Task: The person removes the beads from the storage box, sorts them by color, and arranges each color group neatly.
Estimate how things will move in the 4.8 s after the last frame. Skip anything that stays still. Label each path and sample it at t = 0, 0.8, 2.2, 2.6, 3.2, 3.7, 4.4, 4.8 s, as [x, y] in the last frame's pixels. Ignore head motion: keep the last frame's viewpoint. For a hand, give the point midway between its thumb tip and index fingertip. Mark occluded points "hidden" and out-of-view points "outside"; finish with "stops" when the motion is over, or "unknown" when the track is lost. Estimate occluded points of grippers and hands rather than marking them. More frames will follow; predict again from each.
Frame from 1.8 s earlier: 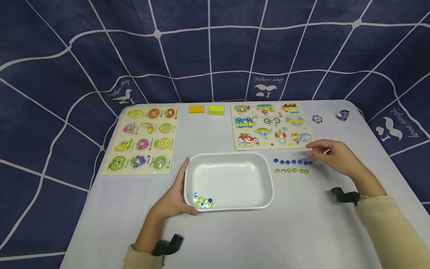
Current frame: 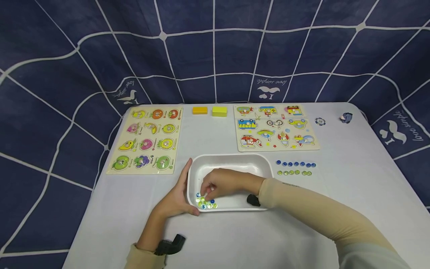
green glass bead: hidden [201, 197] [313, 162] [320, 174] stops
right hand: [202, 202] [198, 202] [315, 165] [323, 177] [319, 177] [296, 166] [220, 198] [215, 206]

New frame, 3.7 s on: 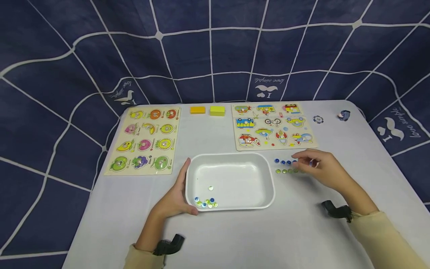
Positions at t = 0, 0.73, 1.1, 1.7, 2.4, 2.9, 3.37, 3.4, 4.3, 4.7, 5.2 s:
green glass bead: [216, 205] [216, 205] [216, 205] [213, 204] [213, 197] [252, 171] [316, 157] [319, 158] [321, 170] stops
right hand: [294, 165] [219, 197] [214, 206] [211, 209] [212, 202] [251, 175] [316, 159] [319, 160] [322, 173] [319, 168] [263, 173]

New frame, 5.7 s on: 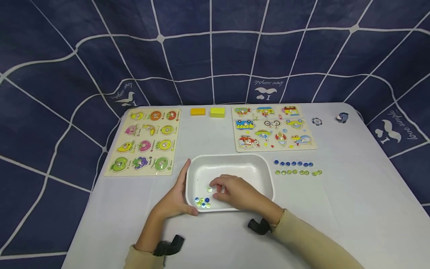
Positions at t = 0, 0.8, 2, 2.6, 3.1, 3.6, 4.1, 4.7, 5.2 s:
pale green glass bead: [210, 190] [210, 187] [329, 169] [326, 172] stops
dark blue glass bead: [207, 200] [207, 200] [207, 200] [207, 200] [207, 200] [207, 200] [207, 200] [207, 199] [208, 190]
right hand: [210, 193] [206, 192] [330, 172] [327, 172] [282, 167] [214, 191] [203, 200] [203, 204] [205, 196]

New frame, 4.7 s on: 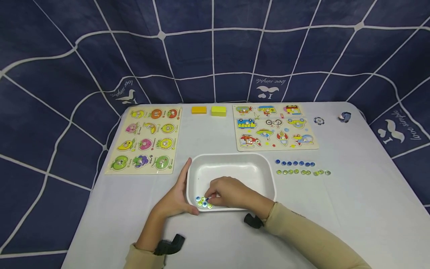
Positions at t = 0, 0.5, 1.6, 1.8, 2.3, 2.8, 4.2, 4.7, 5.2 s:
dark blue glass bead: [208, 199] [209, 190] [318, 158] [319, 159] [319, 161] hidden [318, 162] stops
green glass bead: [210, 205] [210, 205] [210, 205] [210, 205] [210, 205] [210, 205] [210, 203] [213, 186] [269, 164]
right hand: [204, 204] [206, 196] [319, 159] [321, 162] [319, 163] [285, 159] [206, 209] [210, 191] [268, 169]

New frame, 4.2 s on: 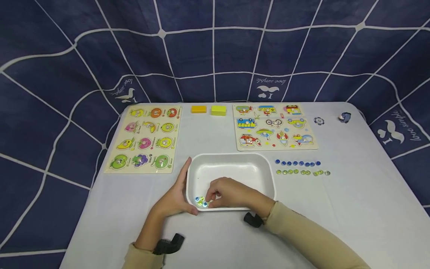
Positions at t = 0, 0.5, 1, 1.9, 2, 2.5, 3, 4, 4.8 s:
green glass bead: [210, 203] [213, 186] [269, 164] [337, 172] [336, 171] stops
right hand: [206, 209] [210, 190] [269, 169] [340, 174] [337, 174] [334, 171] [280, 168] [202, 200] [198, 203]

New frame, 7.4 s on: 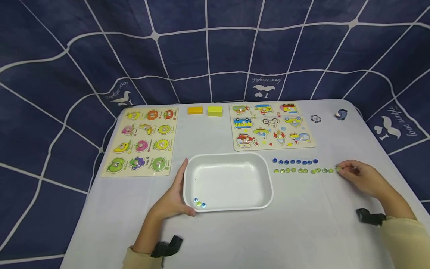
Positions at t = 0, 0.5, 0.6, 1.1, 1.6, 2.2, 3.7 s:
blue glass bead: [204, 205] [204, 205] [204, 205] [204, 205] [204, 205] [204, 205] [205, 188]
right hand: [340, 171] [335, 172] [335, 172] [334, 162] [264, 171] [206, 202] [203, 193]

